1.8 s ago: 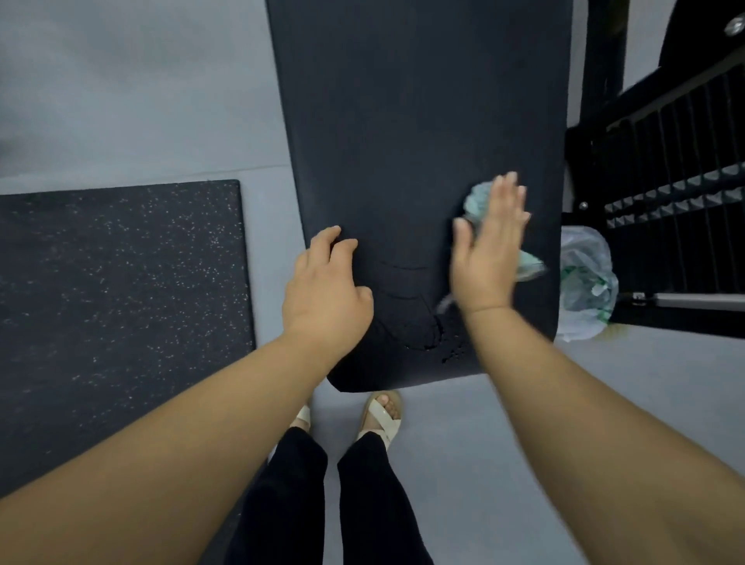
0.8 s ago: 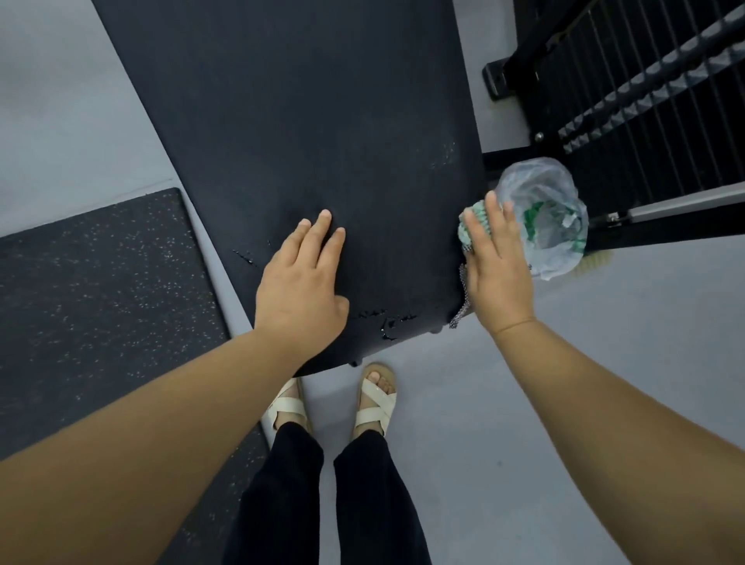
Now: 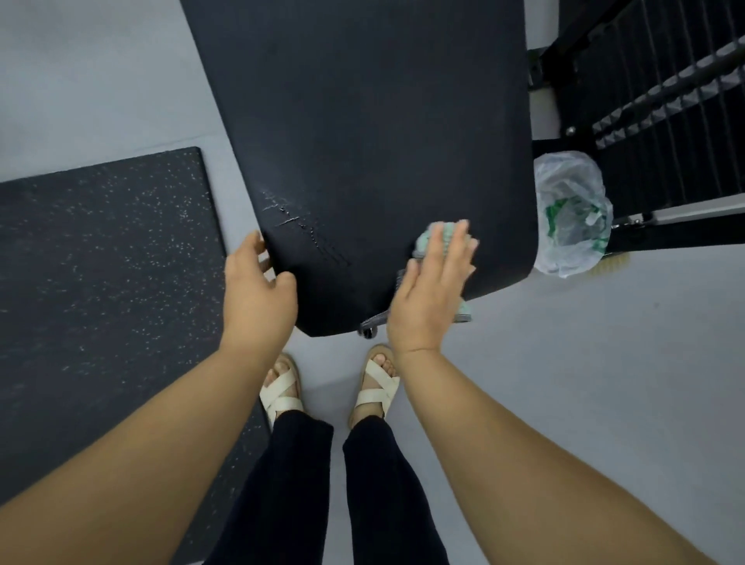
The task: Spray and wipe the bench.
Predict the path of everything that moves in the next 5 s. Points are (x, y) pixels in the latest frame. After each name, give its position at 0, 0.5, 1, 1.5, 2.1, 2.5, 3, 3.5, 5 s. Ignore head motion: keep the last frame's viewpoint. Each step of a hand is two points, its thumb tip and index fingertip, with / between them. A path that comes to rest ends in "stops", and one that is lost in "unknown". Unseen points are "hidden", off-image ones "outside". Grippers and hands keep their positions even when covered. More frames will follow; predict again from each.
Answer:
mint green cleaning cloth with checkered trim: (435, 268) (365, 256) (349, 310) (350, 282) (376, 286) (510, 248) (461, 241) (325, 243) (509, 152)
left hand: (279, 268)/(264, 219) (274, 299)/(279, 264) (265, 280)/(270, 277) (284, 262)/(264, 240) (338, 284)/(318, 242) (338, 282)/(314, 240) (270, 287)/(261, 248) (257, 283)/(275, 270) (362, 204)/(336, 163)
right hand: (418, 258)/(439, 221) (346, 256)/(330, 210) (349, 332)/(301, 289) (327, 300)/(295, 255) (344, 286)/(361, 243) (493, 240)/(520, 210) (441, 242)/(444, 195) (313, 263)/(280, 220) (479, 132)/(508, 89)

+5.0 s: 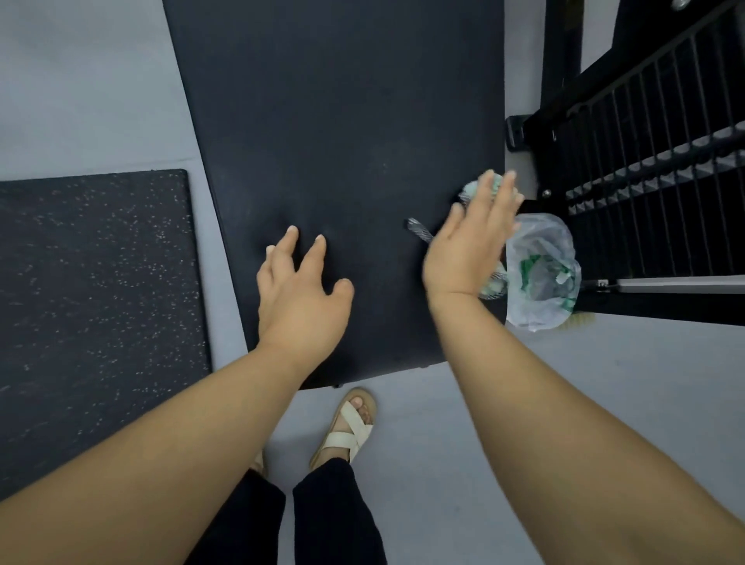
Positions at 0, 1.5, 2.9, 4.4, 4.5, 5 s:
mint green cleaning cloth with checkered trim: (484, 227) (236, 200) (407, 82) (370, 301) (402, 307) (322, 341)
left hand: (338, 269)/(317, 224) (190, 218)/(213, 206) (207, 81)/(193, 73) (322, 325)/(301, 295) (321, 339)/(297, 306) (249, 371)/(239, 338)
right hand: (457, 206)/(486, 171) (208, 219)/(184, 172) (376, 88)/(389, 23) (350, 326)/(324, 295) (389, 326)/(359, 304) (307, 358)/(280, 341)

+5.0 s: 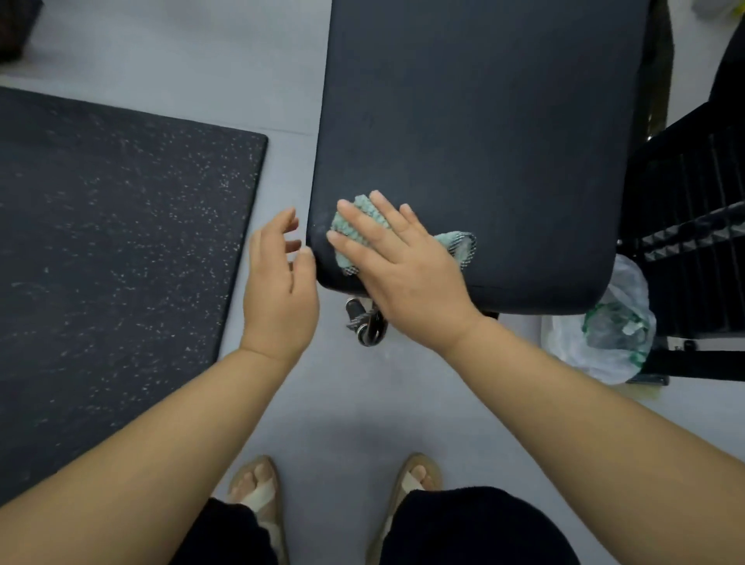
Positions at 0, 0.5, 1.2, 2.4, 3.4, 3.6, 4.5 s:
mint green cleaning cloth with checkered trim: (390, 239) (394, 251) (436, 292) (430, 301) (326, 277) (325, 278) (311, 204)
left hand: (301, 243)/(299, 210) (315, 238)/(317, 222) (302, 263)/(328, 238) (434, 306)/(403, 279) (291, 240)/(298, 241) (297, 238)/(318, 226) (307, 135)/(337, 137)
right hand: (367, 256)/(343, 226) (372, 266)/(352, 221) (413, 302)/(381, 290) (446, 303)/(439, 271) (389, 266)/(378, 217) (380, 258)/(374, 217) (356, 198)/(348, 143)

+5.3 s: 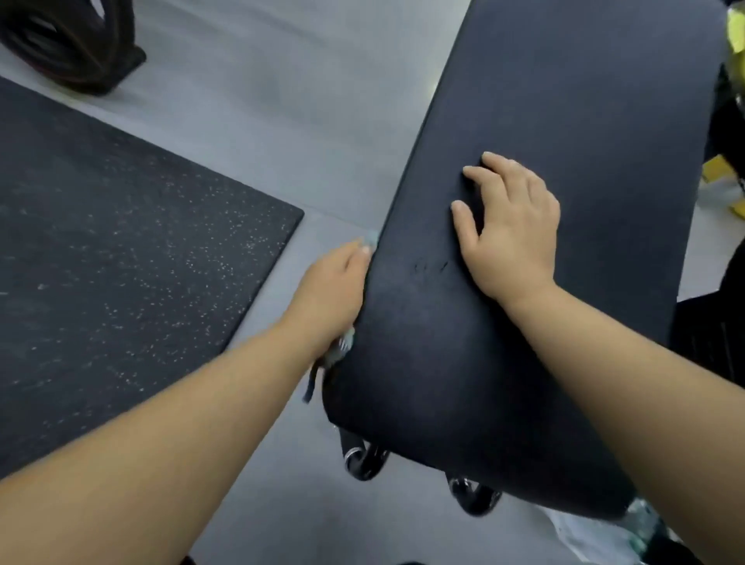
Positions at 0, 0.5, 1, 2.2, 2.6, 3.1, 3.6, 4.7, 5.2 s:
mint green cleaning cloth with checkered trim: (353, 301) (367, 286) (365, 291) (406, 169) (460, 35) (469, 13) outside outside outside
left hand: (367, 237)/(389, 256) (372, 204)/(385, 221) (367, 221)/(380, 247) (410, 116)/(420, 150) outside/(468, 19) outside outside outside outside
right hand: (460, 198)/(471, 170) (461, 208)/(470, 176) (460, 214)/(470, 175) (531, 59)/(538, 32) (533, 55)/(540, 28) (532, 59)/(538, 31) outside outside outside

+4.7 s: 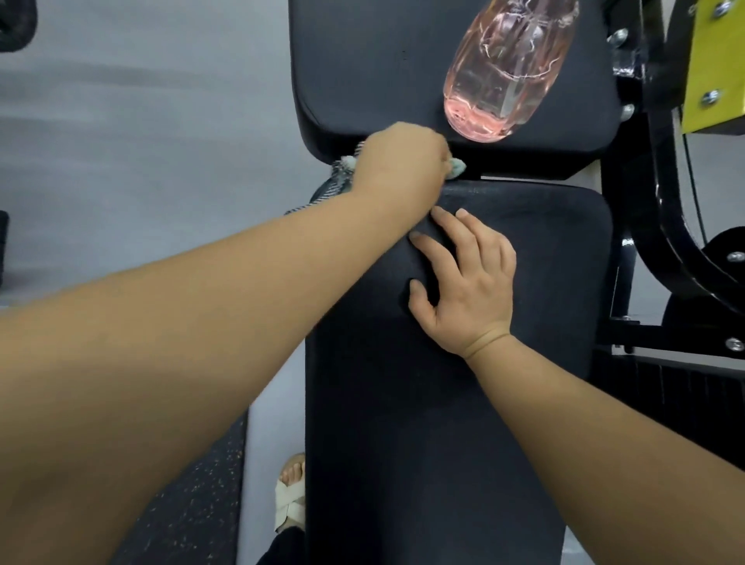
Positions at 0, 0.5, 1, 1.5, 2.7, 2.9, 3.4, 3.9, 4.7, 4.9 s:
mint green cleaning cloth with checkered trim: (384, 170) (382, 170) (421, 177) (512, 179) (621, 310) (576, 279) (592, 248) (592, 374) (570, 406) (583, 365)
left hand: (438, 141)/(436, 148) (430, 150)/(415, 152) (464, 164)/(460, 159) (568, 167)/(559, 166) (666, 275)/(664, 262) (539, 266)/(535, 224) (523, 363)/(528, 228) (520, 359)/(528, 227) (523, 454)/(528, 363) (504, 471)/(518, 369)
right hand: (414, 270)/(420, 229) (414, 271)/(418, 230) (422, 275)/(425, 238) (530, 316)/(565, 279) (641, 318)/(656, 289) (534, 259)/(607, 227) (602, 219)/(579, 225) (598, 331)/(584, 368) (593, 361)/(559, 386) (605, 323)/(576, 357)

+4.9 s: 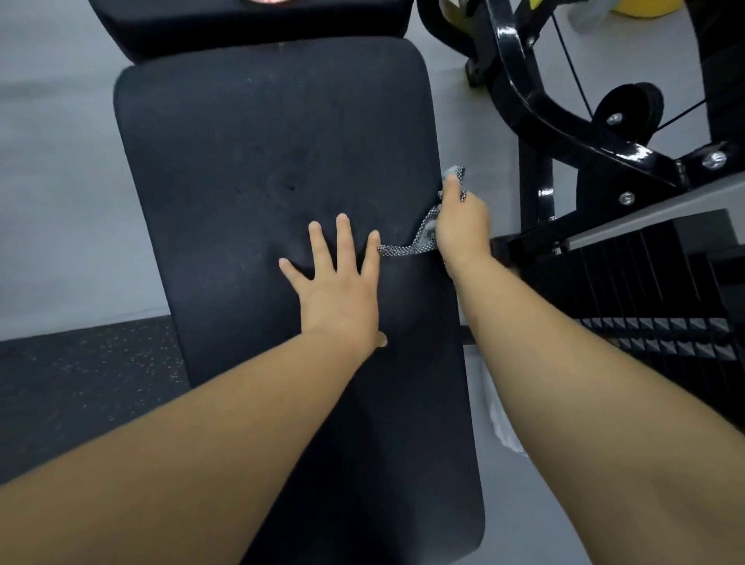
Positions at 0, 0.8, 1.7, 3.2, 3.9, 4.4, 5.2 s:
mint green cleaning cloth with checkered trim: (442, 215) (452, 315) (460, 389) (462, 427) (472, 464) (477, 515) (388, 564)
left hand: (389, 333)/(370, 224) (388, 330)/(372, 223) (384, 424)/(358, 342) (401, 549)/(393, 488) (401, 558)/(399, 504) outside/(380, 533) outside/(334, 549)
right hand: (450, 168)/(432, 207) (458, 283)/(445, 303) (474, 343)/(460, 376) (481, 390)/(464, 414) (482, 430)/(462, 450) (490, 475)/(469, 485) outside/(414, 545)

